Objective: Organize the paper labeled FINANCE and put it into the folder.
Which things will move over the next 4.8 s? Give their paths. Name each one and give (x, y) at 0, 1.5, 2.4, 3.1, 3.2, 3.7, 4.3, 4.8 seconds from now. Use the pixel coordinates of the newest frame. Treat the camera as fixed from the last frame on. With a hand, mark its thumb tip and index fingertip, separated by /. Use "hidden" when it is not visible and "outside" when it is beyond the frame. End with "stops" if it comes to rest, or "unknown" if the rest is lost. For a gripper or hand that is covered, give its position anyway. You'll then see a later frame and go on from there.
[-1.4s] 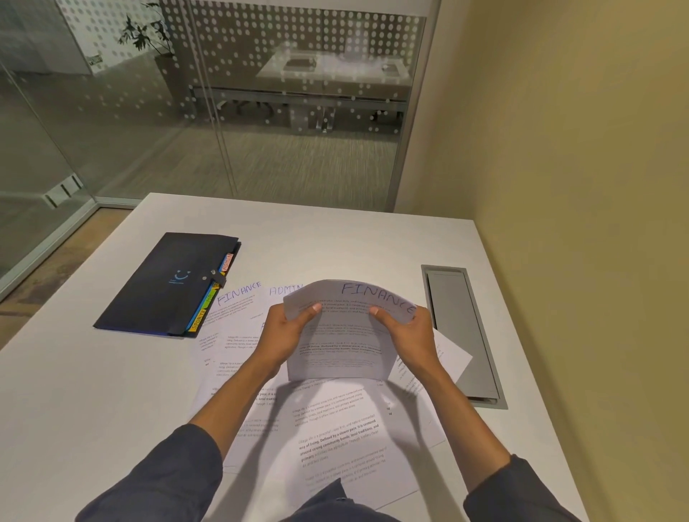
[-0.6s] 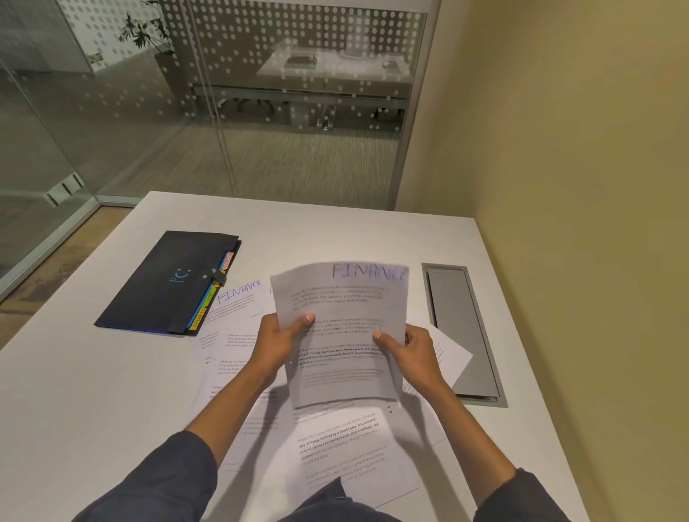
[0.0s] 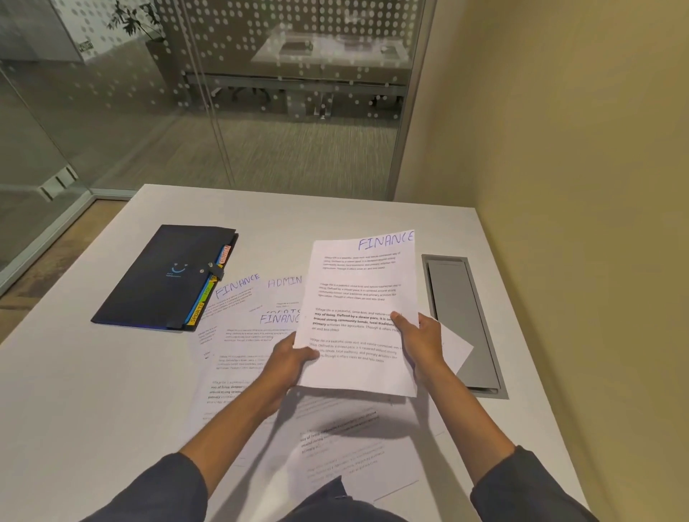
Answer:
stack of FINANCE papers: (360, 314) (342, 251) stops
sheet labeled FINANCE: (214, 321) (214, 321) (225, 324) (259, 281) (263, 276) (312, 241) (333, 265) (339, 242)
left hand: (315, 355)/(323, 336) (298, 267)/(293, 267) (252, 289)/(248, 284) (260, 242)/(265, 243) (271, 235)/(275, 238) (281, 193)/(261, 164) (298, 310)/(302, 299) (300, 283)/(306, 279)
right hand: (393, 313)/(394, 310) (364, 277)/(370, 269) (316, 346)/(319, 322) (311, 332)/(324, 311) (303, 307)/(321, 283) (350, 246)/(347, 247) (375, 299)/(378, 291) (374, 278)/(377, 272)

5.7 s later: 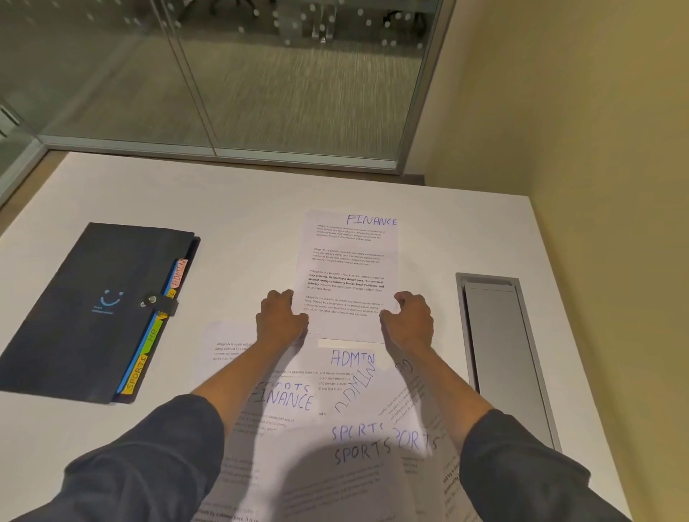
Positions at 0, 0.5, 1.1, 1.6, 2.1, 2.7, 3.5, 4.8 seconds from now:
stack of FINANCE papers: (348, 273) (343, 315) (343, 315) (343, 315) (343, 315) (343, 315) (343, 315) (346, 272)
sheet labeled FINANCE: (348, 273) (343, 315) (343, 315) (343, 315) (343, 315) (343, 315) (343, 315) hidden
sheet labeled FINANCE: (248, 465) (248, 465) (232, 484) (227, 496) (231, 460) (274, 309) (332, 299) (346, 273)
left hand: (301, 323)/(289, 317) (266, 368)/(262, 353) (267, 434)/(262, 384) (240, 420)/(243, 398) (206, 386)/(213, 385) (176, 272)/(142, 229) (280, 347)/(281, 333) (315, 311)/(296, 298)
right hand: (384, 313)/(398, 298) (349, 375)/(356, 353) (321, 471)/(335, 411) (333, 468)/(348, 423) (307, 463)/(340, 415) (318, 351)/(320, 334) (379, 365)/(382, 342) (373, 293)/(395, 295)

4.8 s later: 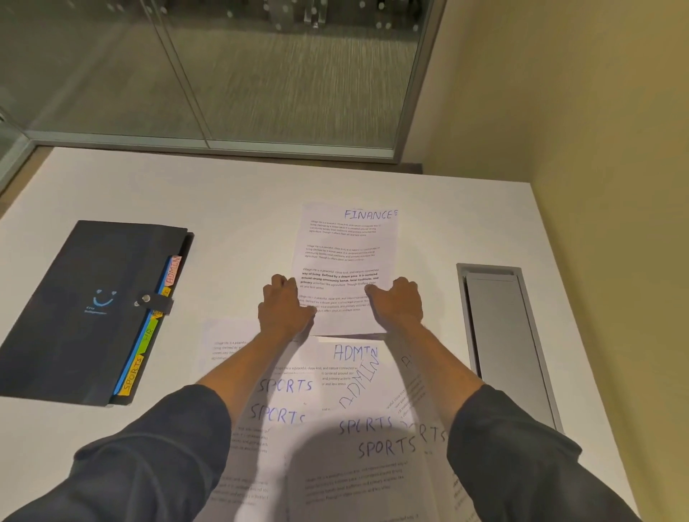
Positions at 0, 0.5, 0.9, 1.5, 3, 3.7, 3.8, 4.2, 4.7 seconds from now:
stack of FINANCE papers: (344, 266) (346, 266) (344, 348) hidden hidden hidden hidden hidden hidden
left hand: (314, 306)/(294, 294) (313, 303)/(295, 297) (298, 274)/(306, 270) (294, 405)/(298, 393) (290, 497)/(296, 480) (202, 433)/(201, 400) (197, 433)/(197, 395) (210, 437)/(224, 405) (229, 454)/(241, 422)
right hand: (372, 286)/(395, 288) (381, 280)/(385, 271) (397, 303)/(391, 286) (402, 427)/(401, 405) (418, 506)/(418, 476) (431, 505)/(440, 493) (424, 510)/(436, 506) (419, 493)/(419, 461) (450, 488)/(453, 474)

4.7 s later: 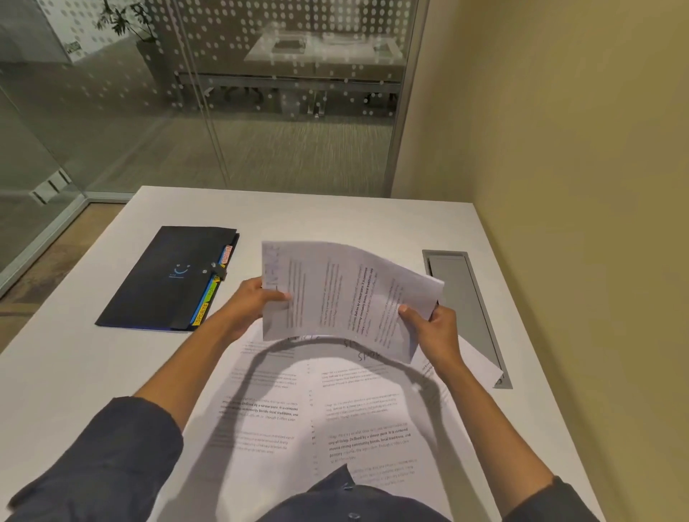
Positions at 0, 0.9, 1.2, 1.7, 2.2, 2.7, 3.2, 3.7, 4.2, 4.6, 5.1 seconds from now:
stack of FINANCE papers: (344, 296) (346, 328) (352, 308) (364, 290) (357, 292) (365, 310) (364, 312) (363, 311) (359, 308) (359, 306) (357, 300)
left hand: (286, 297)/(292, 282) (301, 310)/(303, 301) (324, 277)/(330, 273) (300, 258)/(300, 250) (324, 289)/(330, 278) (331, 301)/(338, 290) (331, 303)/(339, 293) (330, 303)/(337, 293) (329, 302)/(335, 293) (329, 299)/(336, 293) (325, 298)/(333, 289)
right hand: (402, 307)/(403, 302) (406, 313)/(403, 305) (387, 298)/(383, 306) (411, 285)/(406, 282) (399, 296)/(396, 291) (432, 246)/(449, 224) (432, 242)/(442, 226) (431, 247)/(438, 228) (408, 250)/(383, 268) (376, 267)/(434, 208) (396, 250)/(425, 222)

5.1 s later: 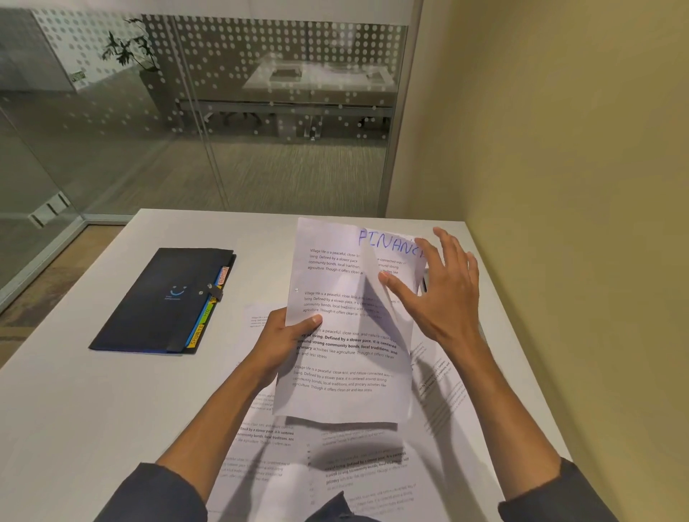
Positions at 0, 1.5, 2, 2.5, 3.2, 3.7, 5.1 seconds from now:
stack of FINANCE papers: (351, 321) (348, 322) (349, 322) (351, 321) (349, 321) (349, 319) (341, 350)
left hand: (319, 318)/(327, 310) (320, 319)/(327, 313) (319, 318)/(325, 312) (321, 321)/(328, 314) (318, 316)/(324, 310) (317, 317)/(323, 309) (311, 352)/(313, 339)
right hand: (388, 270)/(415, 243) (373, 269)/(402, 233) (387, 258)/(383, 258) (362, 274)/(403, 227) (410, 255)/(379, 253) (358, 277)/(389, 227) (376, 343)/(373, 333)

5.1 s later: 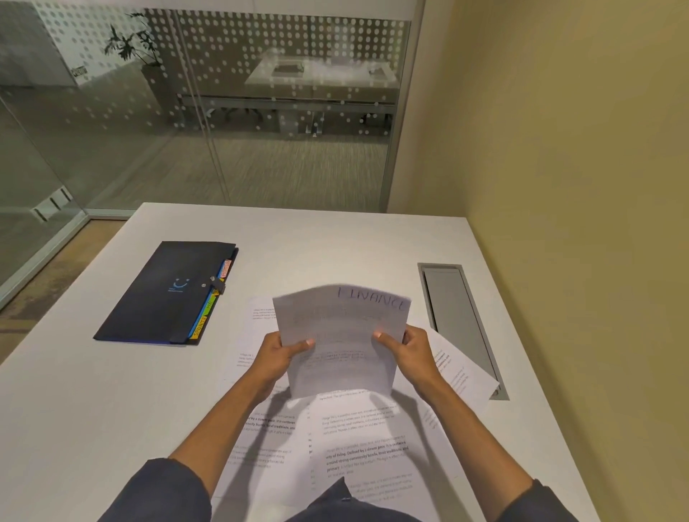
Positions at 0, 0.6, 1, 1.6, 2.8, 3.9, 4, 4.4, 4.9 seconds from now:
stack of FINANCE papers: (342, 340) (341, 336) (330, 333) (339, 342) (286, 302) (257, 302) stops
left hand: (313, 342)/(315, 329) (307, 317)/(312, 311) (258, 238)/(280, 229) (267, 244)/(286, 240) (241, 326)/(248, 313) (206, 307)/(179, 285) (206, 308)/(178, 285) (198, 302)/(182, 279) (202, 303)/(188, 295)
right hand: (377, 333)/(375, 323) (376, 327)/(373, 319) (366, 322)/(361, 316) (373, 329)/(369, 323) (312, 313)/(314, 305) (279, 309)/(281, 305) stops

